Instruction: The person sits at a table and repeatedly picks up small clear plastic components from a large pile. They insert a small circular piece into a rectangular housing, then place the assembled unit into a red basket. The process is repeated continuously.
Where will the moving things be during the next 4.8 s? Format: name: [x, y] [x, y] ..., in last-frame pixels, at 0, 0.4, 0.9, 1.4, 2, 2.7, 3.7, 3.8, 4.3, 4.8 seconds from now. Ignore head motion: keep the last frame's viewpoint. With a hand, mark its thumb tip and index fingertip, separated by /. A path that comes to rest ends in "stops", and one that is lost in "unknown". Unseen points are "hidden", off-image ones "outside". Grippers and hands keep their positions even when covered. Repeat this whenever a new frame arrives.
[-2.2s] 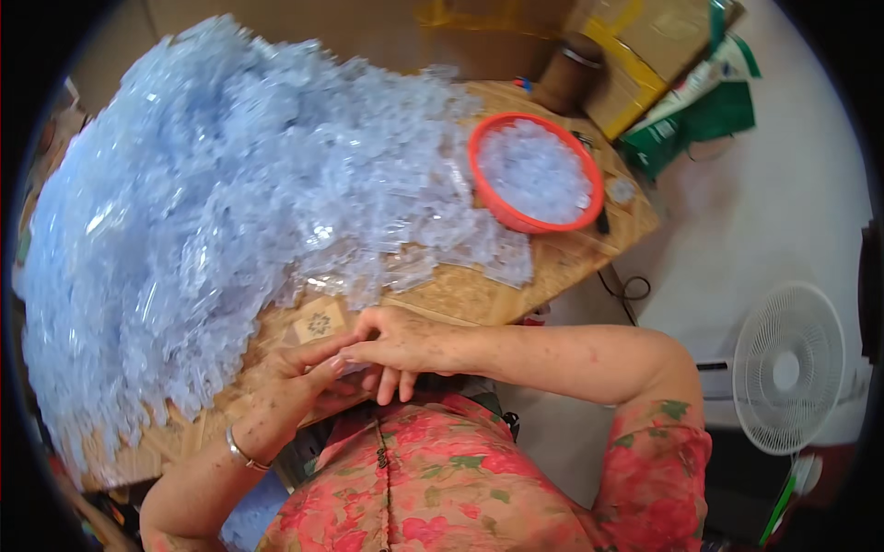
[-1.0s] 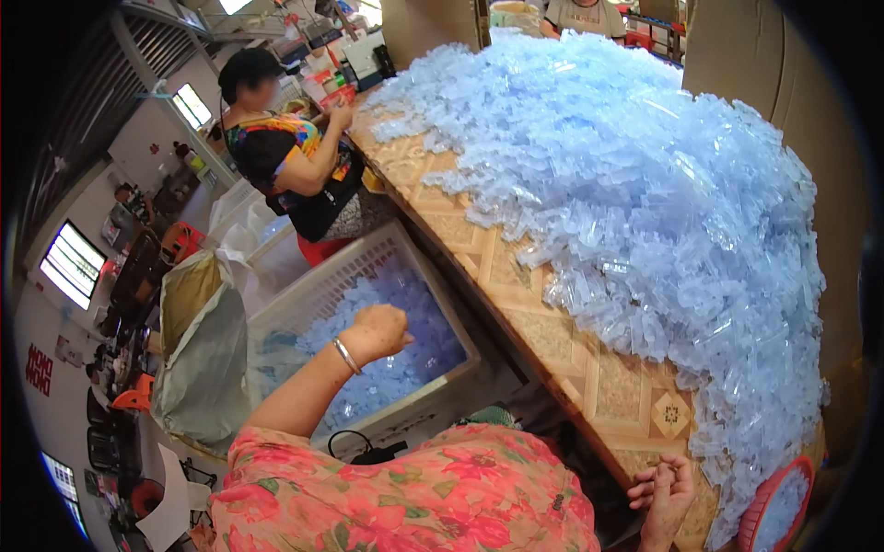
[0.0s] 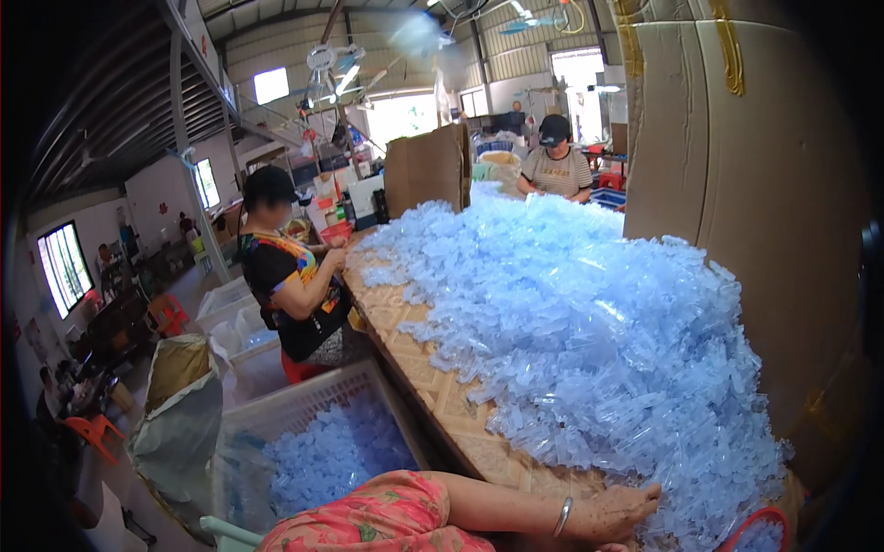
clear plastic housing half: hidden hidden [631, 506] [622, 542] outside [612, 525] [623, 525] [617, 527] [610, 535] [613, 534]
clear plastic housing half: hidden hidden hidden [659, 542] [659, 542] [648, 549] [636, 545] [638, 546] outside outside
left hand: [624, 535]/[636, 519] [629, 525]/[641, 515] [616, 497]/[617, 497] [608, 527]/[622, 517] [603, 551]/[629, 529] [608, 528]/[615, 514] [619, 521]/[638, 517] [618, 521]/[633, 523] [618, 528]/[628, 529] [606, 551]/[633, 531]
right hand: outside/[595, 549] outside/[594, 548] outside/[594, 547] [619, 550]/[626, 540] outside/[621, 541] outside outside/[633, 547] outside/[644, 551] outside outside

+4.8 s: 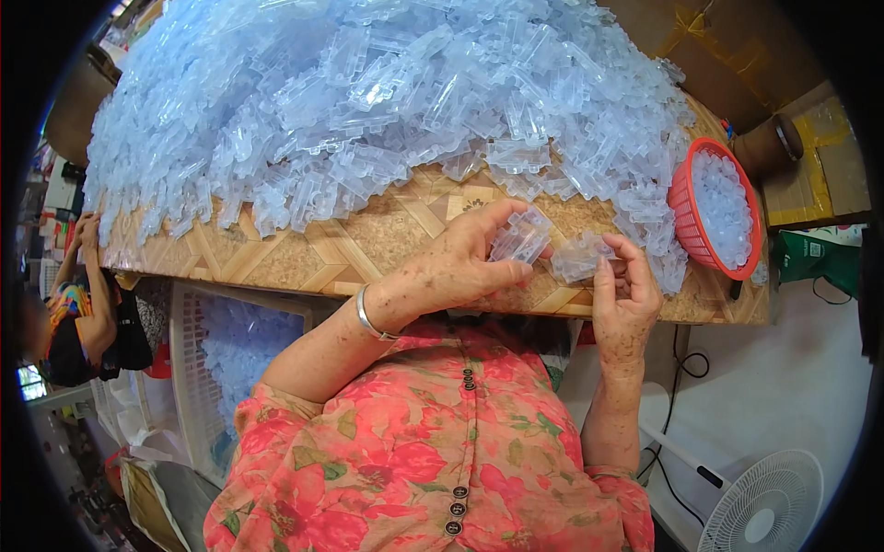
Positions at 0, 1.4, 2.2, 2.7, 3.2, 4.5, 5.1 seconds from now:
clear plastic housing half: [521, 239] [551, 253] [554, 242] [548, 224] [549, 225] [540, 205] [542, 211]
clear plastic housing half: hidden hidden hidden hidden hidden [603, 261] [627, 241]
left hand: [532, 270]/[543, 218] [556, 276]/[577, 246] [556, 265]/[579, 227] [554, 251]/[574, 215] [557, 254]/[577, 220] [519, 168]/[558, 188] [527, 175]/[568, 193]
right hand: [600, 261]/[606, 237] [657, 73]/[683, 92] [665, 83]/[677, 94] [669, 64]/[668, 53] [638, 64]/[645, 62] [575, 298]/[617, 236] [689, 267]/[584, 207]

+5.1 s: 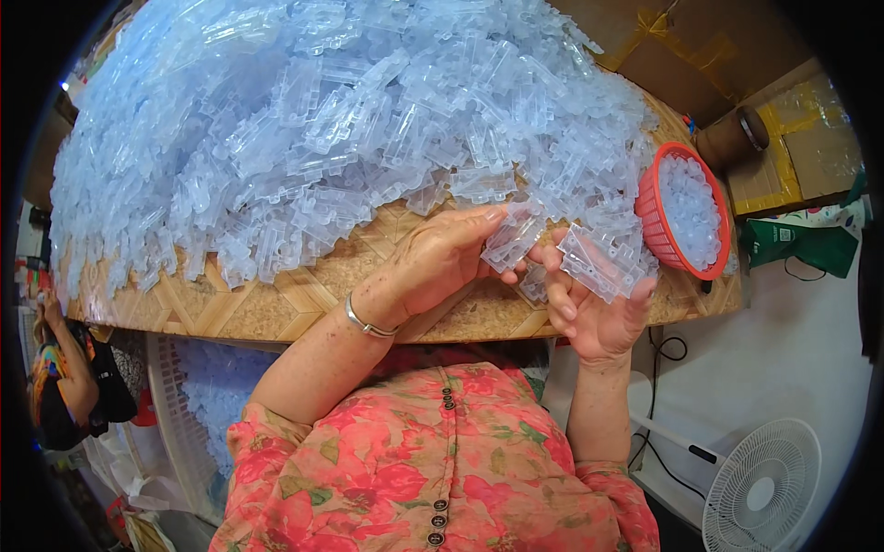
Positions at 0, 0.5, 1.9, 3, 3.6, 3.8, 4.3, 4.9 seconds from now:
clear plastic housing half: [512, 239] [517, 236] [503, 225] [501, 207] [502, 216] [501, 219] [508, 213] [519, 218]
clear plastic housing half: [599, 262] [580, 266] hidden hidden hidden hidden hidden hidden
clear plastic housing half: hidden hidden hidden [580, 173] [540, 224] [540, 229] [561, 233] [525, 223]
left hand: [495, 206]/[536, 216] [496, 208]/[539, 211] [477, 192]/[517, 201] [476, 181]/[518, 178] [524, 254]/[527, 189] [523, 260]/[533, 196] [495, 200]/[527, 184] [504, 210]/[534, 179]
right hand: [664, 285]/[554, 228] [592, 309]/[566, 215] [572, 206]/[571, 180] [579, 190]/[598, 130] [532, 263]/[553, 185] [522, 282]/[552, 183] [531, 267]/[583, 183] [508, 254]/[550, 172]

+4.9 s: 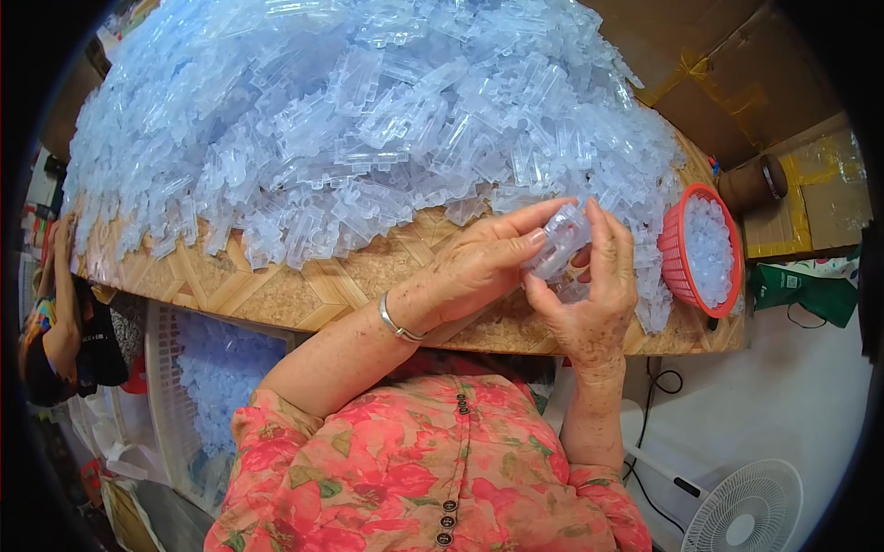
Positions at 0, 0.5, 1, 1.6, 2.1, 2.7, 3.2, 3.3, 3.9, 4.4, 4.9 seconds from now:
clear plastic housing half: [555, 239] [558, 243] [555, 245] [556, 248] [568, 247] [577, 256] [578, 250] [579, 251] [576, 253] [579, 261] [547, 286]
clear plastic housing half: [561, 244] [563, 247] [560, 249] [560, 252] [573, 251] [580, 260] [581, 254] [582, 255] [578, 257] [582, 265] [550, 289]
left hand: [547, 230]/[572, 204] [552, 240]/[574, 209] [553, 247]/[572, 211] [557, 247]/[575, 218] [569, 281]/[582, 212] [558, 262]/[583, 229] [565, 260]/[587, 218] [560, 266]/[583, 211] [557, 250]/[590, 221] [562, 264]/[591, 230] [540, 325]/[558, 246]
right hand: [538, 272]/[590, 200] [535, 275]/[589, 207] [528, 280]/[581, 210] [529, 283]/[584, 216] [531, 274]/[601, 220] [532, 280]/[611, 226] [525, 279]/[606, 222] [523, 277]/[610, 222] [521, 284]/[611, 224] [521, 293]/[613, 235] [501, 307]/[581, 256]

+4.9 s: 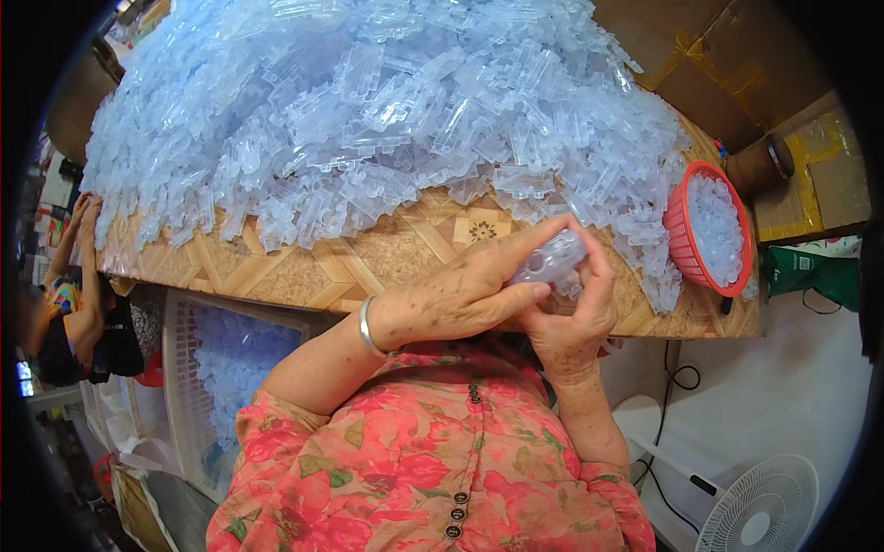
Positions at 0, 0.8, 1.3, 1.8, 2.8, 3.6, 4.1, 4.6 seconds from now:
clear plastic housing half: [548, 259] [492, 275] [499, 278] [497, 271] stops
clear plastic housing half: [551, 262] [494, 278] [502, 280] [500, 274] stops
small round plastic insert: hidden hidden hidden hidden [669, 297] hidden hidden [577, 292]
left hand: [542, 298]/[558, 221] [470, 297]/[494, 252] [487, 293]/[500, 249] [479, 282]/[485, 250] [482, 288]/[487, 248] stops
right hand: [503, 282]/[581, 229] [501, 290]/[521, 249] [504, 298]/[514, 258] [501, 292]/[513, 255] [659, 281]/[666, 280] [628, 301]/[630, 285] [620, 320]/[625, 294] [572, 309]/[580, 284]

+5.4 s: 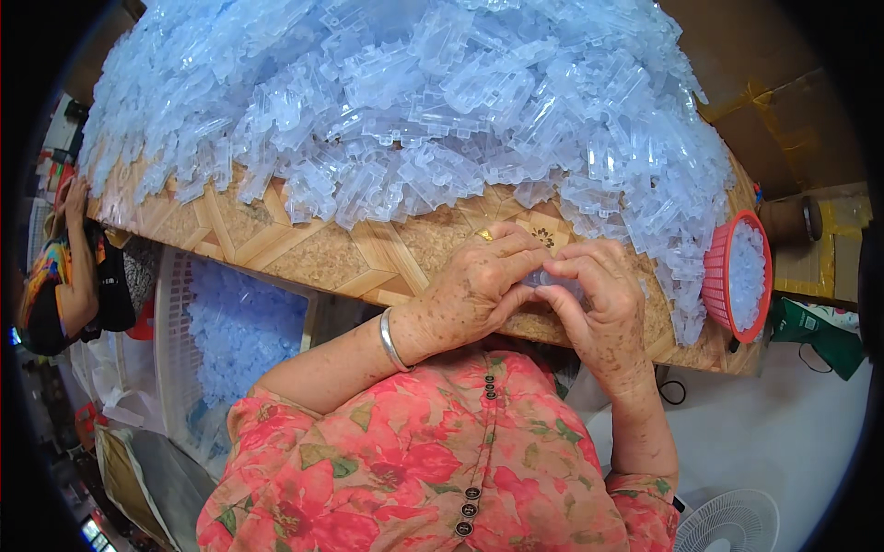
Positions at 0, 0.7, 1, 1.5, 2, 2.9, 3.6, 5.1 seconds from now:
clear plastic housing half: [552, 280] [551, 283] [546, 286] [537, 293] [561, 291] [613, 285] [596, 295] [605, 284]
clear plastic housing half: [555, 283] [553, 288] [548, 288] [539, 297] [564, 294] [617, 288] [598, 298] [608, 288]
left hand: [538, 291]/[553, 260] [539, 276]/[542, 266] [537, 272]/[539, 255] [544, 278]/[546, 268] [545, 279]/[550, 275] [593, 290]/[613, 257] [581, 311]/[596, 264] [601, 325]/[609, 252]
right hand: [548, 287]/[560, 269] [533, 291]/[539, 270] [532, 291]/[540, 265] [534, 292]/[542, 267] [539, 296]/[540, 261] [591, 312]/[642, 237] [557, 328]/[620, 239] [633, 318]/[656, 307]

